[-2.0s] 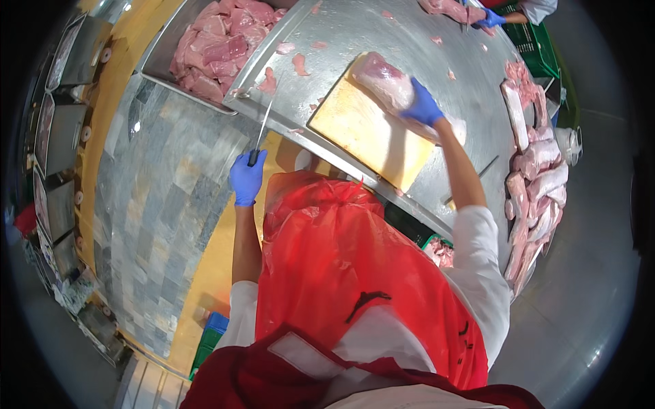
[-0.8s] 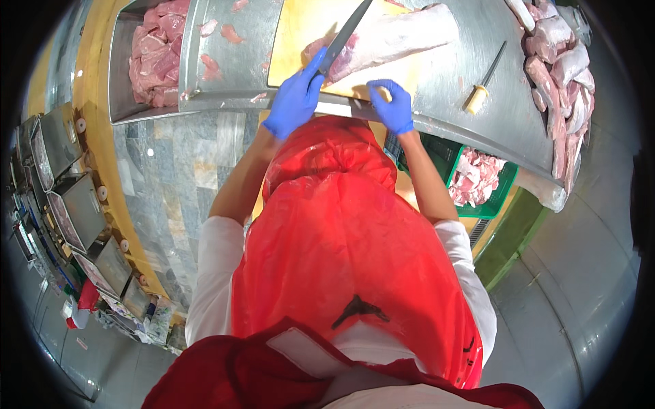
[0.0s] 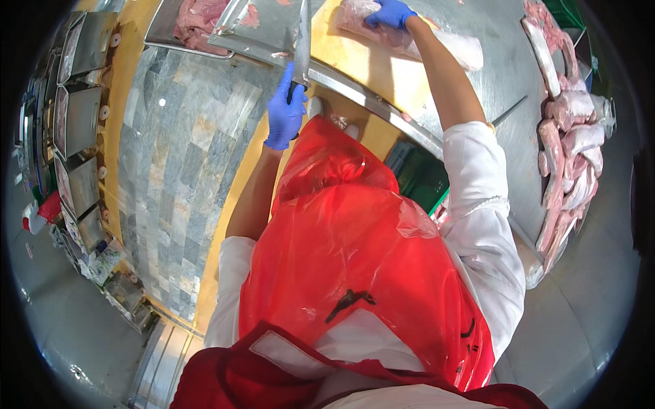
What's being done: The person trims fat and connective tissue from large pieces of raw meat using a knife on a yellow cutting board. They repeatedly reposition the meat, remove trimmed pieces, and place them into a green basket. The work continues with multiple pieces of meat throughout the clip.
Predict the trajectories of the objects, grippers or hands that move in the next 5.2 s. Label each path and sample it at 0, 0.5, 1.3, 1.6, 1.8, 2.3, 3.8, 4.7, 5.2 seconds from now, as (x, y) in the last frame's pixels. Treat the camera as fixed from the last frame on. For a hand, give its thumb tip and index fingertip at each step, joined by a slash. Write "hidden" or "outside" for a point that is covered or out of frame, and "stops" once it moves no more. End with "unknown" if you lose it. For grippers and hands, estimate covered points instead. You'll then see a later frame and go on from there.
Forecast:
black-handled knife: (302, 53) (340, 5) (341, 36) (343, 48) (345, 57) (348, 46) (353, 41) (348, 46) (347, 49)
left hand: (301, 87)/(292, 66) (335, 26)/(331, 9) (342, 45)/(336, 32) (343, 60)/(338, 45) (345, 72)/(338, 54) (349, 59)/(345, 40) (346, 60)/(342, 63) (342, 64)/(337, 69) (344, 65)/(337, 67)
right hand: (366, 24)/(366, 13) (370, 24)/(372, 9) (366, 25)/(371, 8) (368, 32)/(370, 7) (369, 33)/(373, 6) (369, 33)/(372, 10) (364, 26)/(378, 24) (362, 35)/(375, 34) (375, 36)/(382, 45)

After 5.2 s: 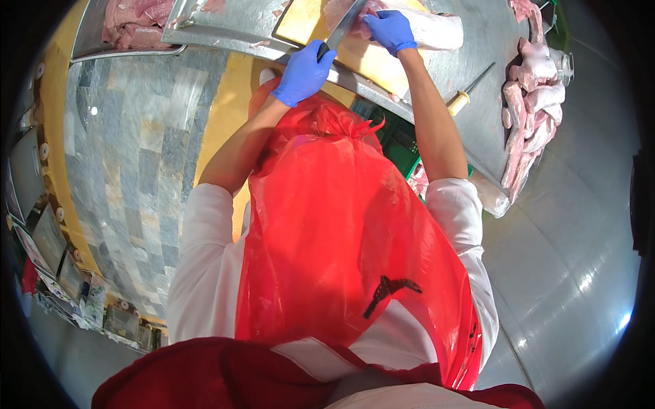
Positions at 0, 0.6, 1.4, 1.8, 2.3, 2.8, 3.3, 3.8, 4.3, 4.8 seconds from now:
black-handled knife: (336, 35) (347, 52) (365, 49) (374, 70) (384, 44) (396, 75) (404, 53) (408, 50) (434, 66) (444, 56)
large pork loin: (393, 26) (392, 26) (386, 25) (378, 24) stops
long strip of fat and meat: (366, 22) (377, 25) (396, 30) (407, 21) (427, 32) (445, 44) (461, 50) (477, 56) (491, 63) (502, 58)
left hand: (334, 53)/(324, 54) (350, 68)/(335, 68) (369, 72)/(354, 71) (383, 81)/(367, 81) (395, 59)/(384, 63) (404, 91)/(392, 91) (414, 63)/(400, 67) (417, 61)/(403, 64) (441, 76)/(427, 74) (450, 70)/(436, 67)
right hand: (362, 18)/(365, 25) (374, 9)/(377, 23) (400, 23)/(396, 31) (416, 9)/(415, 20) (453, 12)/(441, 12) (480, 17)/(468, 18) (505, 30)/(495, 29) (525, 38)/(519, 41) (555, 52)/(553, 49) (563, 61)/(563, 62)

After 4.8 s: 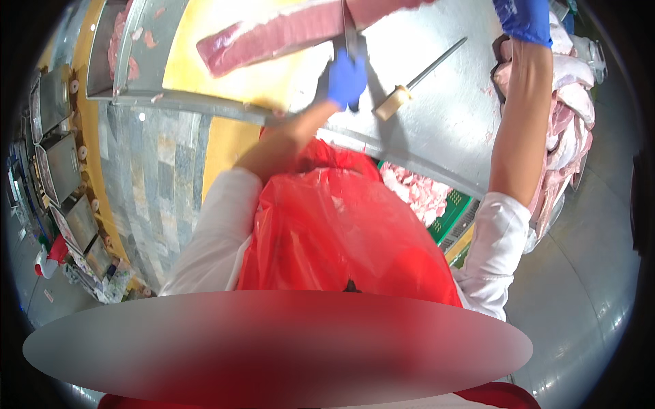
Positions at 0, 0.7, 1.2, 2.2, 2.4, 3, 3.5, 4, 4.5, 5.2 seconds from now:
black-handled knife: (351, 43) (373, 50) (389, 26) (271, 24) (244, 31) (166, 70) (147, 47) (181, 15) (258, 63) (264, 63)
large pork loin: (285, 35) (285, 35) (285, 35) (285, 35) (285, 35) (300, 25) (251, 37) (218, 33) (221, 42) (221, 42)
long strip of fat and meat: (394, 6) outside outside (410, 238) hidden hidden hidden hidden hidden hidden
left hand: (361, 59)/(349, 61) (382, 53)/(377, 59) (402, 44)/(391, 44) (278, 46)/(275, 50) (255, 54)/(250, 59) (180, 89)/(178, 93) (157, 67)/(157, 68) (179, 41)/(181, 35) (246, 84)/(251, 62) (261, 84)/(255, 65)

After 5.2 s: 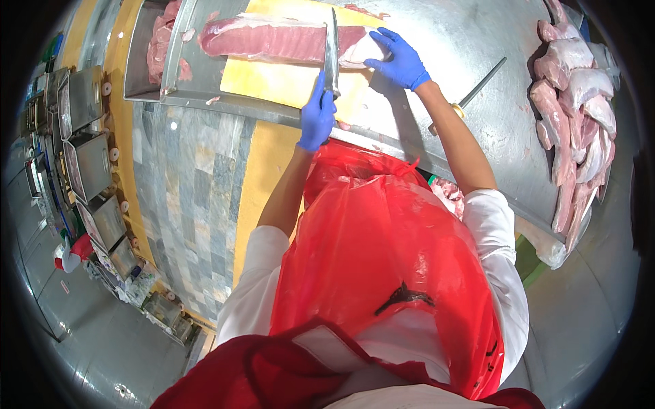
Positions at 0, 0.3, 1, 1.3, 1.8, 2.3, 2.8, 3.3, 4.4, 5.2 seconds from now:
black-handled knife: (332, 74) (340, 70) (353, 74) (351, 71) (304, 95) (341, 84) (360, 80) (368, 68) (347, 81) (359, 80)
palm-sized fat trimming: hidden (365, 52) (365, 52) (365, 52) (357, 56) (371, 45) (380, 40) (387, 40) (377, 48) (384, 48)
left hand: (329, 94)/(322, 74) (344, 90)/(335, 73) (358, 94)/(344, 74) (357, 88)/(344, 69) (312, 111)/(307, 97) (343, 103)/(335, 87) (364, 101)/(352, 82) (375, 90)/(366, 83) (348, 101)/(344, 97) (363, 95)/(357, 97)
right hand: (368, 60)/(374, 33) (370, 59)/(377, 32) (381, 50)/(383, 32) (380, 53)/(383, 37) (352, 66)/(349, 50) (366, 54)/(375, 50) (372, 56)/(378, 55) (386, 48)/(389, 57) (375, 57)/(388, 64) (384, 50)/(398, 64)

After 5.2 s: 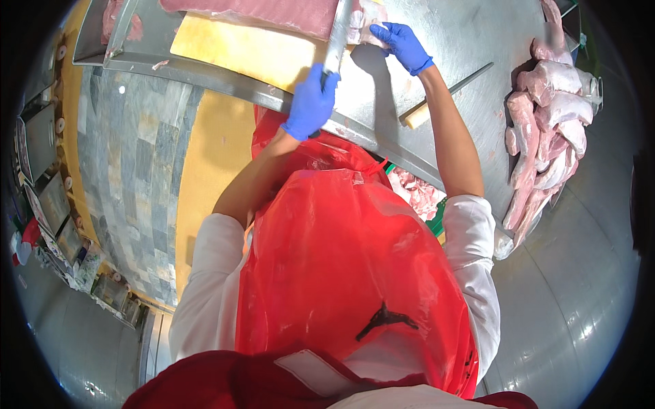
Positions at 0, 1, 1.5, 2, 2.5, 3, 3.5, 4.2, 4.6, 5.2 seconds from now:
black-handled knife: (334, 55) (335, 63) (341, 76) (359, 50) (373, 35) (297, 45) (309, 25) (329, 32) (341, 39) (354, 32)
palm-sized fat trimming: (368, 25) (381, 40) (371, 41) (401, 43) (419, 46) (466, 211) hidden hidden hidden hidden
left hand: (335, 73)/(327, 74) (342, 73)/(333, 71) (350, 78)/(339, 78) (359, 70)/(344, 62) (372, 60)/(359, 51) (290, 73)/(282, 67) (307, 32)/(308, 22) (338, 38)/(337, 22) (347, 51)/(339, 24) (360, 39)/(353, 11)
right hand: (369, 27)/(381, 45) (369, 19)/(371, 31) (371, 20)/(374, 36) (400, 24)/(393, 31) (436, 45)/(425, 47) (456, 230)/(448, 229) (413, 109)/(412, 104) (344, 33)/(365, 32) (346, 35)/(361, 33) (347, 40)/(352, 35)

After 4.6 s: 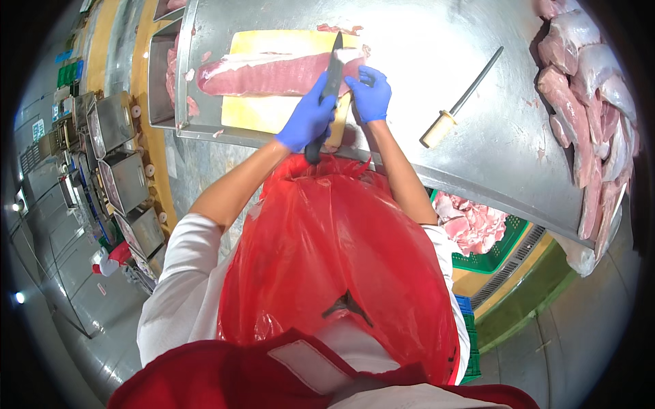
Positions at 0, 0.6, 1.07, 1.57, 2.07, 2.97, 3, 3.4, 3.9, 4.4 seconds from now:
black-handled knife: (330, 90) (349, 76) (328, 30) (335, 81) (365, 125) (328, 84) (332, 81) (291, 94) (267, 80) (293, 89)
small white fat scrap: (346, 54) (351, 48) (374, 55) (367, 48) (387, 46) hidden hidden hidden hidden hidden
left hand: (334, 100)/(328, 77) (353, 81)/(343, 57) (349, 30)/outside (333, 91)/(330, 67) (356, 130)/(358, 106) (311, 94)/(308, 86) (318, 88)/(315, 80) (276, 100)/(274, 93) (249, 93)/(250, 92) (272, 90)/(276, 84)
right hand: (347, 80)/(361, 72) (353, 82)/(357, 76) (358, 66)/(378, 51) (362, 48)/(369, 57) (388, 43)/(385, 52) (399, 151)/(408, 140) (387, 147)/(395, 136) (353, 165)/(359, 158) (338, 87)/(349, 87) (334, 100)/(338, 98)

